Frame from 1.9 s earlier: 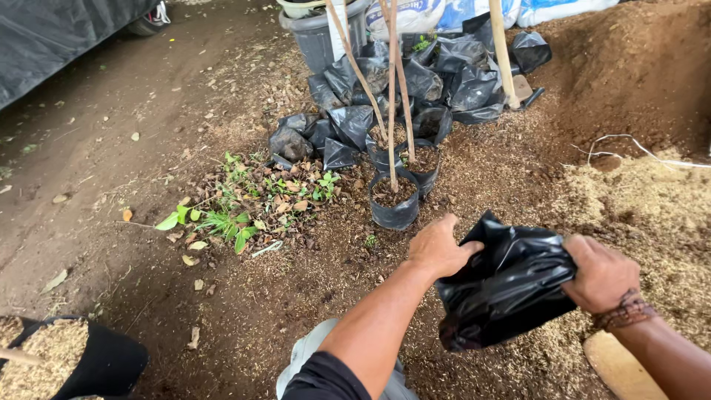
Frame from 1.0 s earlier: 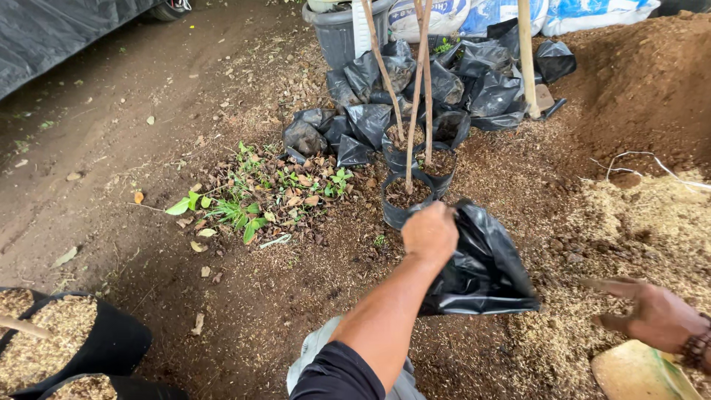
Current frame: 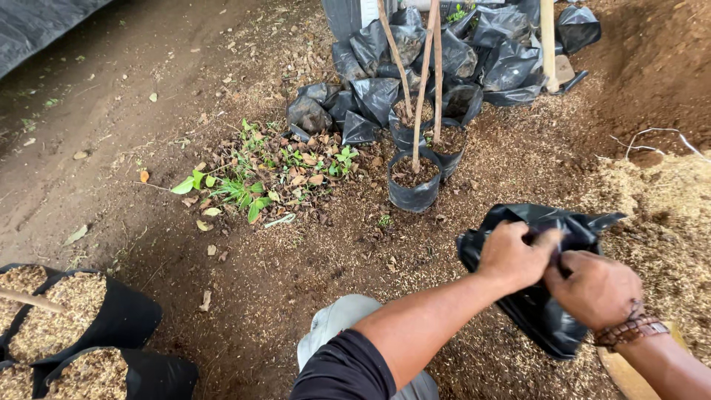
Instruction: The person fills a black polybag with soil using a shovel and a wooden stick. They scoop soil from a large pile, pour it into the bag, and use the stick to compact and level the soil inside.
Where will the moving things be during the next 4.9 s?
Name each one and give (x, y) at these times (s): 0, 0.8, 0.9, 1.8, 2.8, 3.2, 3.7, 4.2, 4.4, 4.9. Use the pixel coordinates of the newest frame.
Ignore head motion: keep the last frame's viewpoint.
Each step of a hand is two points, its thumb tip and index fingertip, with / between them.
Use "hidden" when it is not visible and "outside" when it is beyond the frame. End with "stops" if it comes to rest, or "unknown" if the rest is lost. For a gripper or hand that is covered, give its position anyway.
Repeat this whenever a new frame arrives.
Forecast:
black plastic polybag: (541, 278) (533, 304) (548, 298) (541, 293) (514, 213) (502, 248) (508, 277) (549, 259) (513, 245) (539, 246)
left hand: (560, 233)/(536, 244) (507, 208)/(499, 214) (518, 210)/(488, 198) (524, 241)/(518, 229) (439, 171)/(433, 185) (440, 167)/(438, 172) (519, 207)/(510, 210) (505, 205)/(497, 206) (475, 186)/(476, 192) (468, 181)/(455, 184)
right hand: (550, 265)/(568, 277) (590, 261)/(584, 253) (593, 258)/(594, 260) (582, 254)/(587, 258) (551, 271)/(549, 274) (567, 276)/(581, 268) (523, 271)/(552, 262) (592, 257)/(592, 253) (600, 270)/(608, 265) (588, 267)/(580, 258)

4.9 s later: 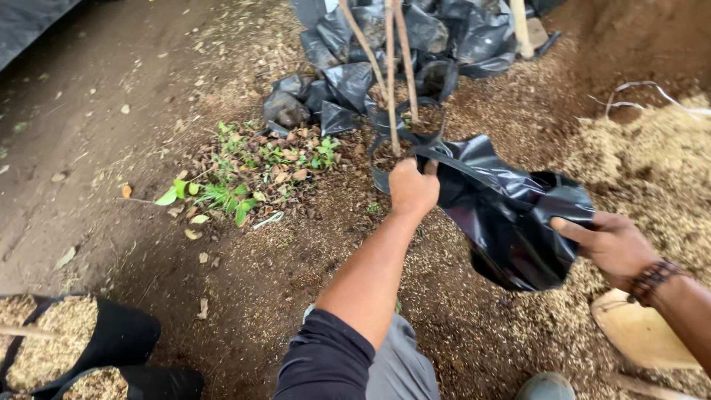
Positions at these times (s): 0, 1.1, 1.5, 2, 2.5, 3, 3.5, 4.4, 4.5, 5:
black plastic polybag: (511, 217) (568, 222) (524, 230) (491, 192) (492, 193) (505, 201) (511, 205) (468, 188) (467, 181) (467, 192)
cut plastic scoop, tan and teal: (644, 331) (644, 331) (644, 331) (661, 264) (616, 280) (619, 269) (607, 257) (701, 208) (610, 206) (682, 241)
pale wooden stick: (655, 390) (655, 390) (655, 390) (655, 390) (655, 390) outside hidden hidden hidden hidden
left hand: (434, 159)/(422, 164) (568, 245)/(533, 184) (489, 206)/(485, 205) (468, 174)/(460, 174) (468, 189)/(463, 192) (484, 200)/(479, 205) (485, 204)/(482, 209) (441, 189)/(440, 195) (443, 185)/(443, 190) (446, 194)/(444, 199)
right hand: (560, 230)/(553, 222) (584, 164)/(571, 172) (692, 293)/(662, 278) (658, 290)/(657, 298) (622, 288)/(628, 302) outside (583, 285)/(599, 303) (652, 243)/(675, 252) (566, 239)/(576, 243) (654, 267)/(674, 282)

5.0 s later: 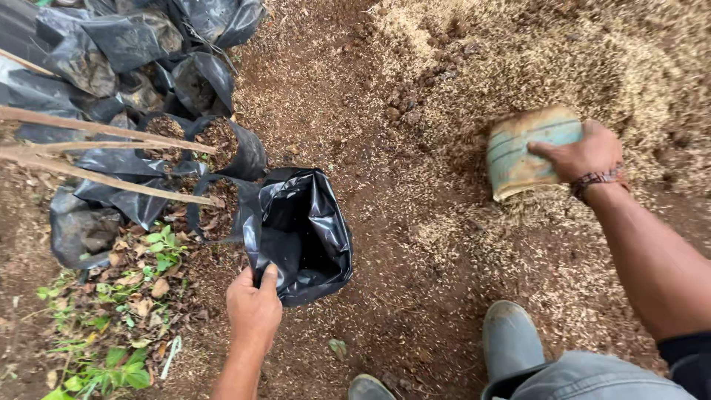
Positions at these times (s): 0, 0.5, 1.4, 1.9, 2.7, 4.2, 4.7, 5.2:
black plastic polybag: (298, 236) (371, 241) (400, 244) (445, 246) (460, 240) (484, 230) (474, 239) (487, 241)
cut plastic scoop, tan and teal: (535, 153) (553, 201) (523, 260) (636, 226) (596, 213) (665, 91) (618, 139) (708, 223)
left hand: (274, 265)/(279, 266) (341, 265)/(344, 265) (385, 261)/(365, 237) (440, 256)/(415, 246) (434, 246)/(417, 226) (459, 260)/(410, 232) (449, 261)/(401, 237) (457, 265)/(407, 238)
right hand: (537, 151)/(563, 149) (550, 188)/(586, 180) (539, 246)/(551, 247) (602, 233)/(632, 257) (609, 234)/(601, 226) (663, 91)/(672, 92) (624, 174)/(608, 126) (695, 255)/outside

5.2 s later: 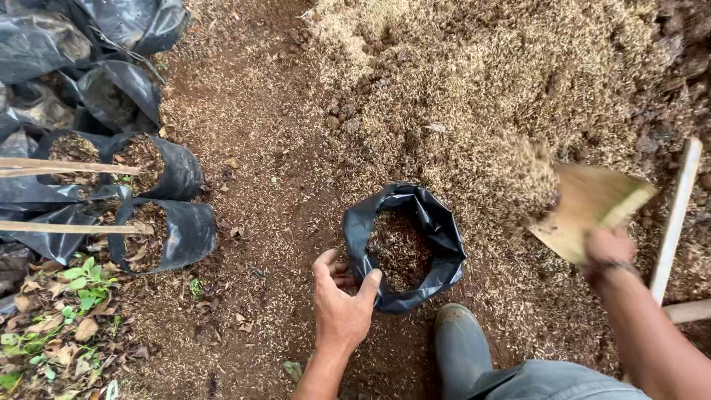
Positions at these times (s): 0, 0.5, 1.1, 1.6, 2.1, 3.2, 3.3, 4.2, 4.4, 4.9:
black plastic polybag: (403, 247) (393, 239) (386, 250) (391, 246) (378, 237) (373, 249) (373, 248) (377, 263) (385, 276) (370, 263)
cut plastic scoop, tan and teal: (589, 209) (506, 168) (406, 222) (572, 288) (467, 158) (501, 173) (520, 180) (522, 195) stops
left hand: (375, 275)/(329, 252) (367, 257)/(319, 237) (345, 235)/(336, 231) (364, 273)/(339, 248) (352, 282)/(341, 267) (353, 288)/(333, 257) (354, 287)/(332, 256) (313, 309)/(316, 326) (327, 319)/(323, 320) (303, 260)/(306, 273)
right hand: (589, 236)/(613, 227) (511, 195)/(513, 186) (421, 258)/(433, 199) (556, 309)/(635, 311) (459, 169)/(459, 165) (497, 198)/(518, 193) (510, 205)/(553, 201) (437, 218)/(428, 209) (426, 222)/(421, 207) (404, 190)/(408, 187)

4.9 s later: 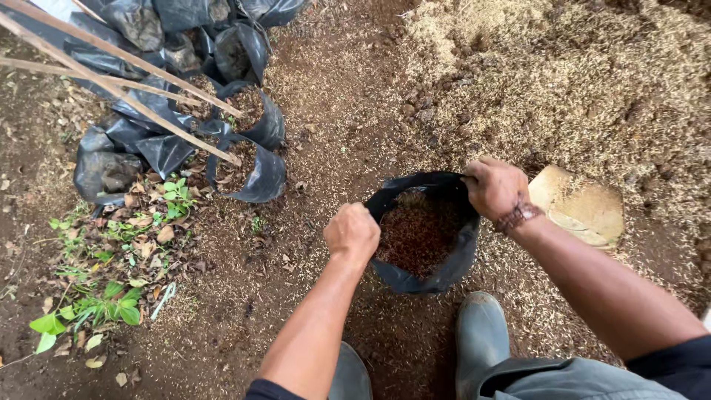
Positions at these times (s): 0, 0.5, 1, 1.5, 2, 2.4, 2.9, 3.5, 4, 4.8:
black plastic polybag: (422, 231) (426, 232) (424, 233) (444, 225) (446, 220) (444, 216) (449, 235) (457, 244) (445, 242) (449, 236)
left hand: (366, 214)/(364, 227) (358, 229)/(353, 241) (372, 250)/(370, 257) (378, 248)/(384, 247) (402, 266)/(422, 256) (401, 267)/(431, 261) (389, 216)/(378, 232) (381, 246)/(382, 245) (416, 284)/(411, 291) (395, 215)/(386, 208)
right hand: (468, 174)/(471, 173) (494, 211)/(493, 206) (442, 298)/(422, 240) (447, 238)/(457, 235) (438, 261)/(439, 244) (464, 276)/(481, 273) (430, 222)/(427, 217) (432, 264)/(432, 259) (444, 281)/(451, 272) (461, 307)/(444, 275)

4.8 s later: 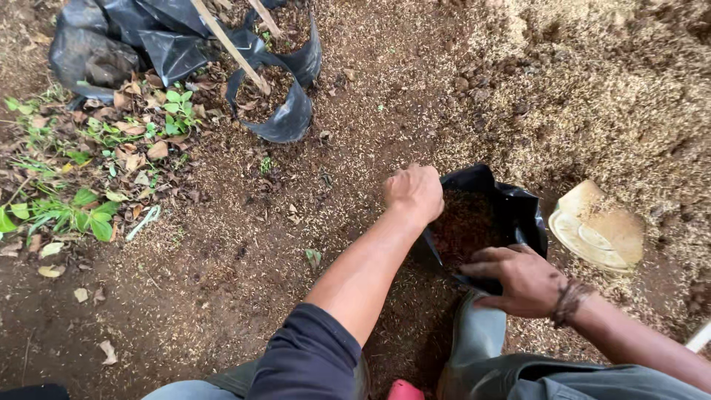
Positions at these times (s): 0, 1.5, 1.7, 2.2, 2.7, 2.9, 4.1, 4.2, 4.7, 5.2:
black plastic polybag: (483, 228) (464, 270) (474, 262) (475, 266) (488, 264) (483, 261) (463, 281) (465, 289) (470, 232) (463, 230)
left hand: (431, 192)/(420, 181) (457, 251)/(407, 208) (450, 262)/(428, 245) (408, 274)/(404, 260) (422, 264)/(418, 259) (414, 292)/(404, 287) (389, 226)/(400, 235) (389, 227)/(404, 241) (383, 231)/(433, 241) (407, 165)/(413, 201)
right hand: (475, 303)/(462, 266) (482, 337)/(492, 319) (481, 292)/(492, 288) (449, 294)/(445, 284) (425, 277)/(429, 269) (424, 297)/(429, 290) (452, 229)/(461, 243) (458, 224)/(456, 230) (402, 210)/(403, 216) (446, 290)/(469, 278)

